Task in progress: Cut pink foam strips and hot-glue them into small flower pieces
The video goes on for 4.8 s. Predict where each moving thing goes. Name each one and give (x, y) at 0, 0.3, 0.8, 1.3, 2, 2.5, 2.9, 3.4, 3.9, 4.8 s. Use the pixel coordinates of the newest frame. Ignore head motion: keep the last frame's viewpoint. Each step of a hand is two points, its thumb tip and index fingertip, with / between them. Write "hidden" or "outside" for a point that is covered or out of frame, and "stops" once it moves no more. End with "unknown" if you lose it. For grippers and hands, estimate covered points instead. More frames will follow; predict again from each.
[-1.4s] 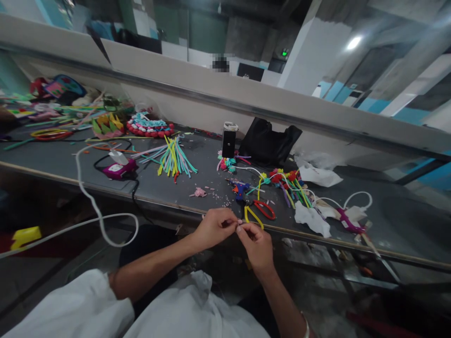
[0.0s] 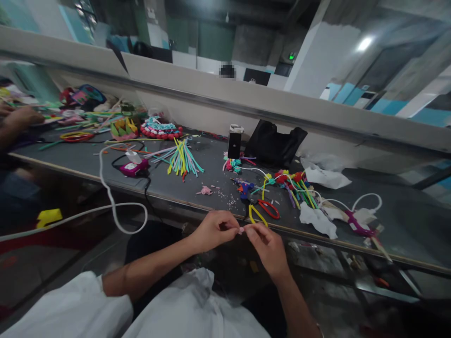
pink pipe cleaner strip: (240, 230) (239, 244) (232, 253) (225, 232) (200, 194) (196, 203) (214, 219) (249, 209) (257, 211) (248, 209)
left hand: (239, 230)/(239, 233) (239, 245)/(240, 248) (247, 253)/(244, 251) (237, 230)/(233, 232) (202, 197)/(206, 194) (195, 203)/(195, 209) (223, 214)/(220, 219) (245, 211)/(251, 210) (261, 209)/(257, 215) (252, 210)/(251, 215)
right hand: (249, 229)/(244, 229) (244, 245)/(242, 250) (252, 247)/(250, 255) (242, 229)/(240, 236) (208, 193)/(208, 200) (200, 204)/(199, 209) (229, 217)/(226, 220) (253, 212)/(252, 216) (262, 213)/(261, 217) (253, 210)/(252, 217)

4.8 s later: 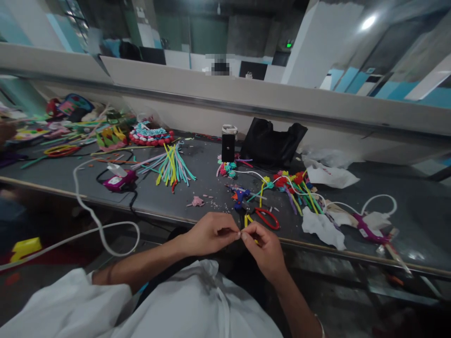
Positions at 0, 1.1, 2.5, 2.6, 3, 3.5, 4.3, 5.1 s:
pink pipe cleaner strip: (238, 232) (234, 235) (232, 228) (229, 224) (238, 229) (233, 241) (237, 230) (232, 230)
left hand: (241, 236)/(241, 240) (237, 237)/(235, 239) (234, 229)/(234, 230) (232, 228)/(237, 225) (231, 234)/(236, 232) (231, 244)/(230, 246) (240, 230)/(239, 236) (233, 230)/(235, 236)
right hand: (243, 233)/(243, 240) (242, 238)/(240, 243) (241, 231)/(240, 237) (241, 229)/(240, 235) (241, 231)/(241, 237) (240, 242)/(240, 249) (248, 235)/(241, 232) (241, 232)/(239, 236)

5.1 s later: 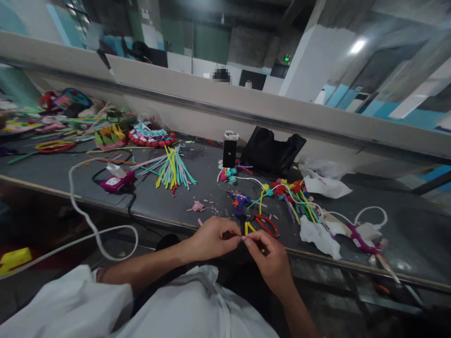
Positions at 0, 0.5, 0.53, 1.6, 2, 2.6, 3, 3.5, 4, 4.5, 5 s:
pink pipe cleaner strip: (238, 238) (238, 245) (238, 246) (230, 269) (227, 279) (229, 271) (233, 261) (237, 247) (244, 228) (233, 242) (235, 249)
left hand: (239, 238)/(241, 243) (237, 247)/(239, 253) (236, 248)/(238, 254) (228, 272)/(227, 278) (222, 282)/(225, 285) (225, 273)/(227, 276) (233, 261)/(231, 268) (235, 247)/(234, 251) (232, 230)/(231, 242) (226, 238)/(231, 232) (239, 247)/(233, 262)
right hand: (247, 240)/(245, 243) (244, 246)/(243, 252) (244, 247)/(243, 253) (235, 267)/(235, 275) (231, 278)/(231, 286) (235, 272)/(233, 280) (239, 261)/(237, 268) (243, 246)/(241, 252) (271, 227)/(267, 229) (243, 241)/(241, 246) (245, 248)/(244, 255)

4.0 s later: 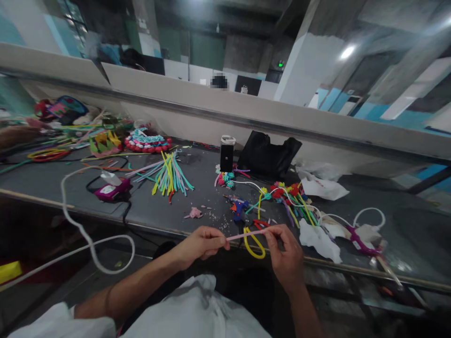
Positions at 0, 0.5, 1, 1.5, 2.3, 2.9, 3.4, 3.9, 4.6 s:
pink pipe cleaner strip: (242, 236) (231, 250) (233, 258) (234, 258) (226, 298) (217, 277) (174, 203) (176, 198) (180, 200)
left hand: (229, 238)/(229, 250) (224, 246)/(229, 240) (237, 256)/(231, 272) (236, 260)/(237, 268) (229, 306)/(225, 321) (226, 279)/(222, 292) (183, 200)/(185, 206) (183, 196)/(184, 201) (186, 198)/(187, 202)
right hand: (270, 233)/(266, 236) (241, 249)/(240, 254) (244, 256)/(243, 264) (246, 260)/(242, 254) (235, 303)/(232, 311) (229, 279)/(227, 284) (240, 232)/(239, 233) (275, 200)/(275, 202) (258, 200)/(261, 201)

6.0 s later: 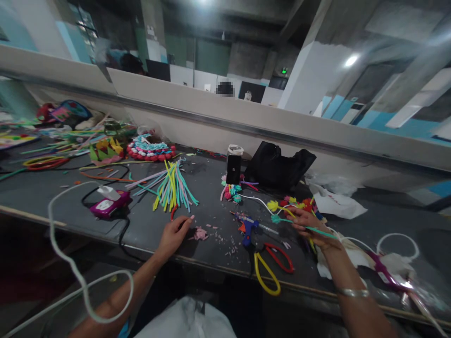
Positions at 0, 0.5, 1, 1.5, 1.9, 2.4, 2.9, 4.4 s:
pink pipe cleaner strip: (185, 223) (184, 223) (212, 250) (231, 260) (222, 254) (240, 267) (250, 268) (226, 269)
teal and yellow stemmed flowers: (290, 219) (295, 240) (257, 239) (238, 246) (228, 249) (245, 255) (251, 256) (303, 262)
left hand: (193, 220)/(193, 224) (193, 220)/(193, 225) (221, 234)/(224, 236) (236, 237)/(240, 243) (224, 228)/(227, 235) (247, 247)/(249, 255) (242, 242)/(245, 248) (236, 271)/(239, 274)
right hand: (293, 221)/(287, 212) (292, 245)/(292, 241) (260, 242)/(256, 248) (232, 262)/(229, 276) (230, 283)/(225, 301) (239, 277)/(232, 276) (255, 278)/(251, 293) (247, 273)/(244, 255)

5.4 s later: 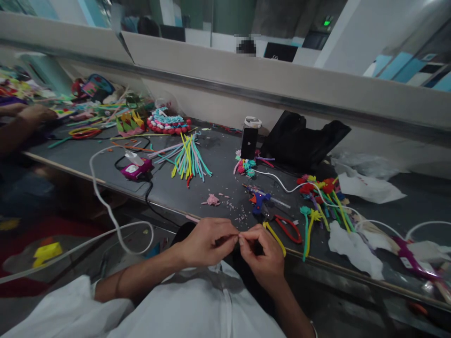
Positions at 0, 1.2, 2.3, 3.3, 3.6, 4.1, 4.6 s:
pink pipe cleaner strip: (234, 237) (224, 244) (220, 210) (238, 211) (237, 212) (237, 211) (234, 207)
blue hot glue gun: (260, 200) (262, 200) (285, 240) (285, 261) (283, 263) (282, 262) (290, 259)
left hand: (236, 239)/(241, 246) (239, 246)/(237, 253) (231, 213)/(230, 219) (252, 219)/(247, 220) (250, 220)/(244, 222) (248, 220)/(246, 221) (244, 214)/(231, 219)
right hand: (243, 239)/(241, 241) (258, 203)/(261, 209) (270, 244)/(272, 234) (268, 261)/(267, 252) (264, 262)/(264, 254) (266, 259)/(264, 253) (272, 266)/(268, 256)

